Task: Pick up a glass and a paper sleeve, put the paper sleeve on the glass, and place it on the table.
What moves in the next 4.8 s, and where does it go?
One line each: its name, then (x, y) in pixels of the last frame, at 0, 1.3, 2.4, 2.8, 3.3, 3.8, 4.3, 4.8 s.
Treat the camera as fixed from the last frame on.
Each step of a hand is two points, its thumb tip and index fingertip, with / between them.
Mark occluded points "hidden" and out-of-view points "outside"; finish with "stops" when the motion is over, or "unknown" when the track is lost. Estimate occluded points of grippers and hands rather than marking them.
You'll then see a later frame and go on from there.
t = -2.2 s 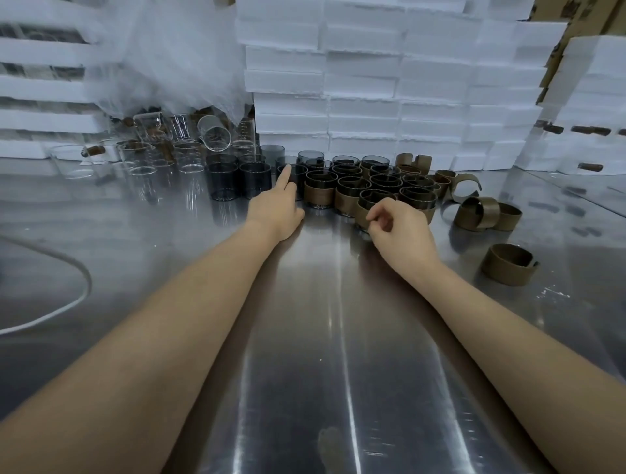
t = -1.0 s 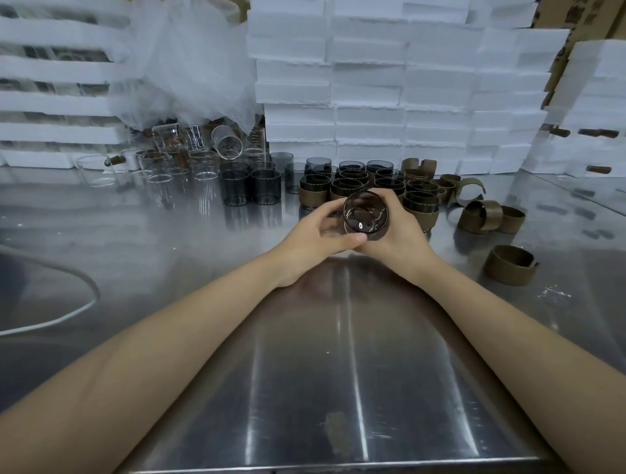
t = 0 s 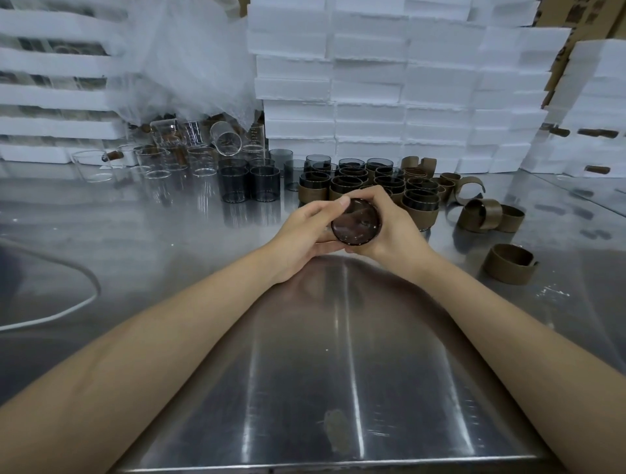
smoky gray glass: (356, 222) (356, 206) (340, 219) (335, 220) (339, 219) (365, 221) (343, 225) (348, 223)
left hand: (346, 201)/(350, 209) (358, 203)/(351, 182) (369, 227)/(353, 204) (355, 200)/(353, 202) (324, 186)/(344, 195) (364, 228)/(363, 193) (361, 226)/(351, 210) (367, 220)/(369, 213)
right hand: (343, 245)/(349, 199) (347, 211)/(341, 199) (352, 201)/(327, 229) (353, 201)/(325, 232) (327, 228)/(329, 227) (350, 234)/(354, 219) (332, 257)/(348, 228) (354, 246)/(347, 188)

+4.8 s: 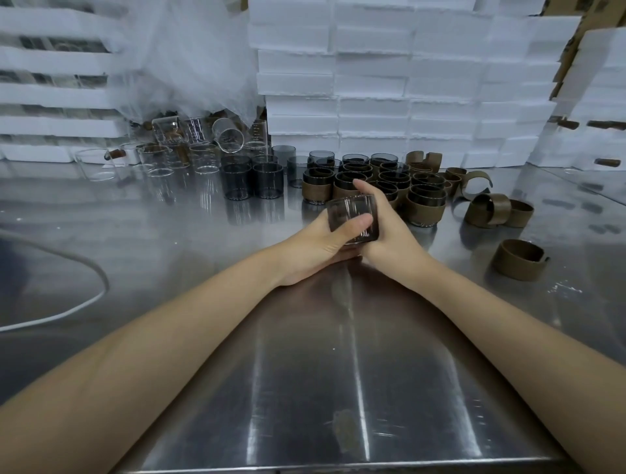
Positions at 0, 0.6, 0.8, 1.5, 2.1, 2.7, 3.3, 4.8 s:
smoky gray glass: (353, 219) (341, 206) (325, 204) (346, 206) (368, 216) (352, 212) (341, 213) (341, 211)
brown paper sleeve: (520, 260) (520, 260) (520, 260) (520, 260) (520, 260) (520, 260) (520, 260) (381, 256)
left hand: (373, 216)/(375, 209) (348, 186)/(363, 206) (333, 190)/(342, 195) (332, 184)/(346, 198) (372, 223)/(363, 178) (375, 232)/(349, 183) (355, 203)/(326, 175) (336, 210)/(337, 190)
right hand: (359, 243)/(352, 184) (367, 231)/(359, 228) (339, 256)/(339, 189) (333, 240)/(341, 193) (351, 231)/(360, 219) (334, 251)/(338, 216) (440, 225)/(448, 207) (364, 243)/(364, 238)

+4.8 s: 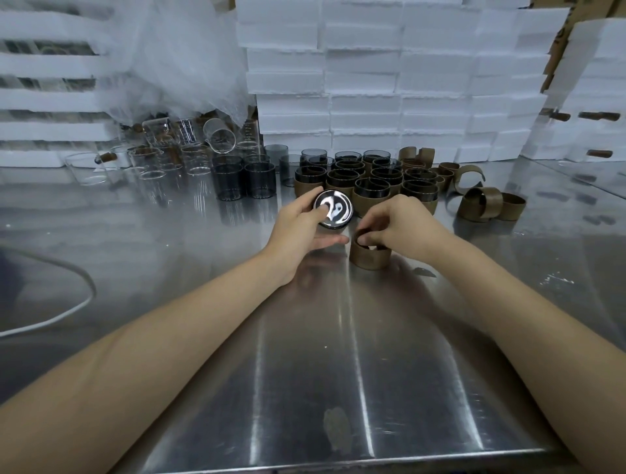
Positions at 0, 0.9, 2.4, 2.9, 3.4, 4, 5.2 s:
smoky gray glass: (333, 209) (347, 208) (346, 205) (345, 206) (343, 198) (338, 207) (341, 218)
brown paper sleeve: (370, 252) (358, 213) (345, 187) (344, 195) (343, 205) (338, 210) (341, 220)
left hand: (327, 208)/(328, 188) (351, 217)/(340, 188) (334, 195)/(340, 200) (325, 177)/(341, 200) (329, 184)/(340, 197) (343, 235)/(334, 191) (318, 235)/(334, 185)
right hand: (356, 241)/(356, 236) (365, 206)/(373, 231) (358, 194)/(342, 199) (365, 179)/(340, 195) (364, 185)/(341, 190) (348, 236)/(348, 191) (358, 242)/(344, 201)

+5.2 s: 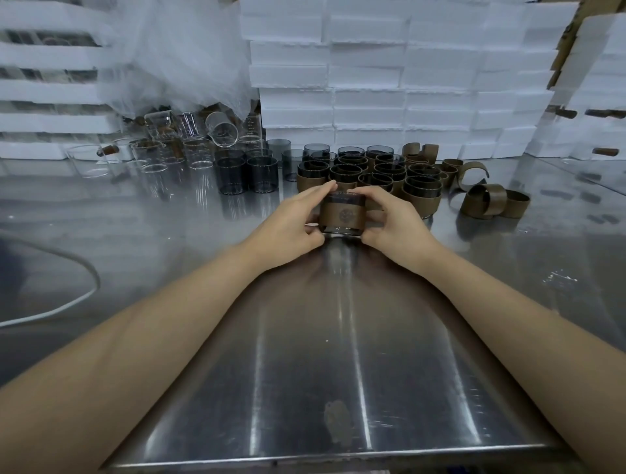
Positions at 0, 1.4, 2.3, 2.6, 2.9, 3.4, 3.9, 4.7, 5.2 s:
smoky gray glass: (262, 174) (262, 174) (262, 174) (262, 174) (262, 174) (262, 174) (262, 174) (266, 176) (278, 162)
brown paper sleeve: (484, 200) (484, 200) (484, 200) (484, 200) (484, 200) (473, 200) (463, 199) (395, 216) hidden
left hand: (320, 230)/(336, 180) (322, 232)/(336, 187) (334, 238)/(318, 206) (335, 236)/(319, 204) (348, 233)/(322, 207) (322, 222)/(320, 212) (290, 211)/(286, 195) (279, 191)/(265, 160) (282, 178)/(274, 175)
right hand: (360, 237)/(346, 195) (358, 234)/(350, 199) (350, 238)/(364, 204) (349, 237)/(364, 203) (356, 233)/(362, 202) (457, 191)/(450, 177) (462, 203)/(471, 191) (397, 193)/(409, 181) (367, 200)/(353, 182)

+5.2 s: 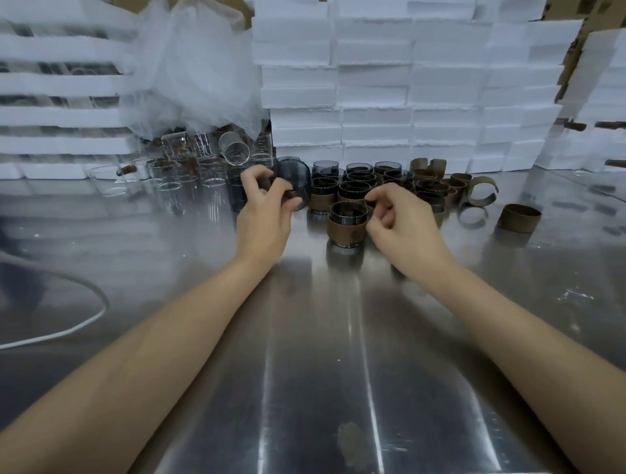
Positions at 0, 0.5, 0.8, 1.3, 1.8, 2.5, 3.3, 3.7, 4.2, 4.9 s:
smoky gray glass: (290, 183) (377, 202) (362, 209) (370, 215) (371, 215) (356, 236) (366, 218) (364, 218) (354, 222) (359, 226)
left hand: (293, 196)/(285, 194) (385, 225)/(359, 178) (381, 232)/(363, 185) (376, 237)/(360, 179) (357, 220)/(358, 184) (357, 216)/(341, 212) (375, 237)/(363, 194) (348, 210)/(363, 196) (376, 212)/(365, 176) (365, 214)/(373, 199)
right hand: (376, 218)/(363, 200) (354, 225)/(375, 178) (356, 234)/(361, 182) (352, 243)/(365, 192) (351, 253)/(364, 194) (349, 243)/(342, 205) (354, 250)/(351, 202) (348, 251)/(357, 199) (357, 199)/(332, 214) (365, 192)/(331, 235)

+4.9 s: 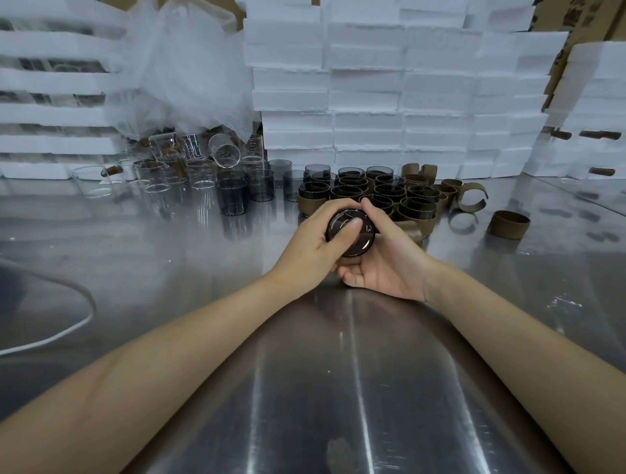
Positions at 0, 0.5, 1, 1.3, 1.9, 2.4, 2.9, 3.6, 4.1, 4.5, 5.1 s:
smoky gray glass: (350, 233) (341, 229) (336, 234) (336, 234) (353, 222) (347, 230) (338, 228) (334, 226) (332, 222) (340, 214) (349, 219)
brown paper sleeve: (408, 232) (408, 232) (408, 232) (408, 232) (408, 232) (408, 232) (387, 241) (384, 207) (371, 213) (377, 210) (368, 209)
left hand: (357, 220)/(364, 205) (366, 238)/(358, 211) (356, 216)/(357, 216) (318, 193)/(354, 211) (315, 195)/(357, 206) (343, 227)/(347, 198) (332, 213)/(347, 217) (336, 215)/(351, 210) (326, 211)/(320, 209) (312, 208)/(321, 193) (345, 205)/(346, 197)
right hand: (356, 198)/(321, 242) (353, 208)/(323, 246) (352, 212)/(324, 243) (352, 209)/(321, 248) (357, 206)/(362, 210) (342, 255)/(336, 202) (384, 222)/(380, 220) (392, 193)/(377, 201) (360, 210)/(347, 214) (372, 216)/(360, 207) (375, 203)/(392, 217)

